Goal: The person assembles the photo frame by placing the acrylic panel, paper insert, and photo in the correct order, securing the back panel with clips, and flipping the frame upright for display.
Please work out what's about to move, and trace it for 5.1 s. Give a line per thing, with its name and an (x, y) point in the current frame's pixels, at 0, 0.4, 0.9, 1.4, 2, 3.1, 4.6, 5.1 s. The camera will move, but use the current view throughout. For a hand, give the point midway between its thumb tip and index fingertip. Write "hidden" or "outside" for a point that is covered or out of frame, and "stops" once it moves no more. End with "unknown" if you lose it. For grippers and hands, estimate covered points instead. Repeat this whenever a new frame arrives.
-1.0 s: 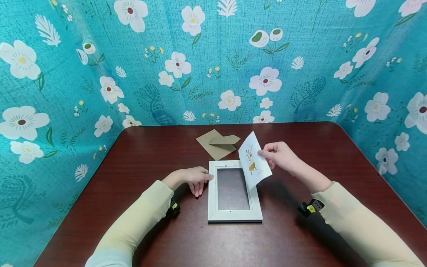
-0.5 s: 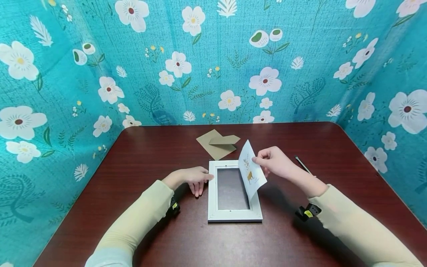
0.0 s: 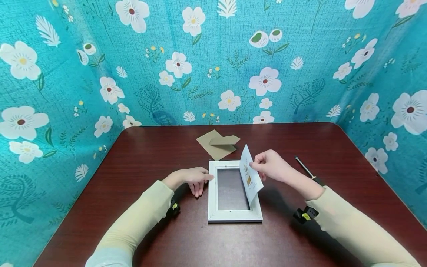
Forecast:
white photo card with cartoon drawing: (250, 175) (246, 179) (236, 187) (237, 192) (235, 194) (233, 190) stops
left hand: (213, 181) (213, 181) (213, 181) (213, 181) (213, 181) (213, 181) (213, 181) (212, 169)
right hand: (259, 169) (254, 173) (239, 179) (232, 186) (225, 190) (231, 181) (252, 162) (252, 162)

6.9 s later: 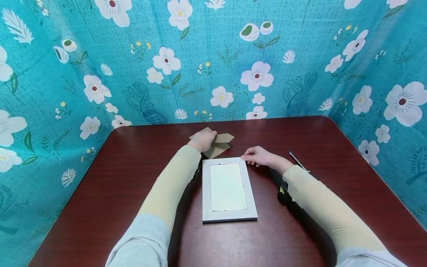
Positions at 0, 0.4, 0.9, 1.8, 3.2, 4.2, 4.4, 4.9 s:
brown back panel with stand: (213, 145) (212, 145) (209, 142) (203, 140) (203, 152) (222, 174) (223, 177) (226, 182)
left hand: (217, 139) (216, 139) (212, 137) (205, 134) (207, 146) (228, 168) (229, 170) (234, 177)

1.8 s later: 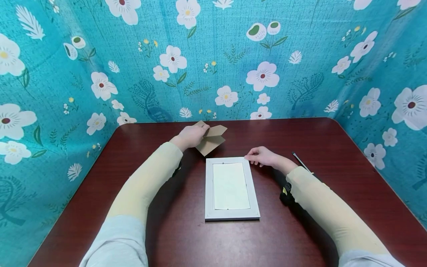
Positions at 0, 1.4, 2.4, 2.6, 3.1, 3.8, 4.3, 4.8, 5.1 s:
brown back panel with stand: (207, 139) (207, 150) (225, 173) (227, 175) (229, 181) (230, 184) stops
left hand: (209, 133) (211, 145) (231, 167) (233, 169) (237, 176) (238, 179) stops

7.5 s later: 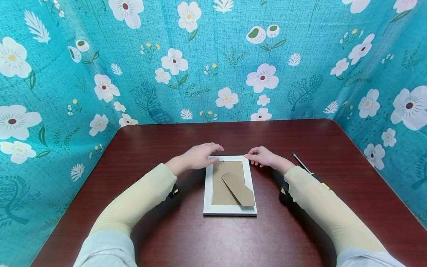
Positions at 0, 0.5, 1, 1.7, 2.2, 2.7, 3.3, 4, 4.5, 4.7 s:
left hand: (225, 156) (219, 159) (220, 165) stops
right hand: (250, 158) (250, 158) (249, 157) (252, 156) (287, 152) (305, 165) (309, 175) (315, 179) (317, 181) (318, 180)

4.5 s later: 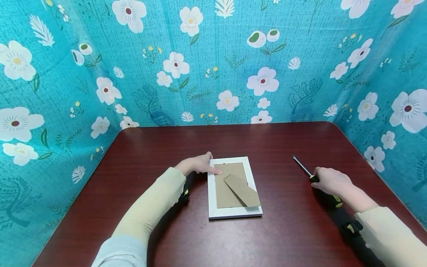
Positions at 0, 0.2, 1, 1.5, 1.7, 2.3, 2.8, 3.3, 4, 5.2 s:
black and yellow screwdriver: (317, 182) (316, 180) (298, 172) (288, 187) (287, 193) (285, 202) (284, 201) (283, 201) (281, 198) (273, 191)
right hand: (318, 183) (319, 183) (298, 173) (283, 186) (281, 190) (278, 201) (277, 201) (277, 202) (277, 200) (276, 197)

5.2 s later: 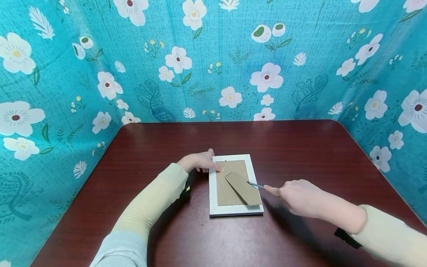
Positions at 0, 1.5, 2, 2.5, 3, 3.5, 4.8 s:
black and yellow screwdriver: (278, 192) (268, 163) (262, 162) (255, 163) (254, 165) (253, 167) (257, 173)
right hand: (279, 195) (265, 162) (260, 161) (255, 165) (252, 167) (252, 168) (256, 171)

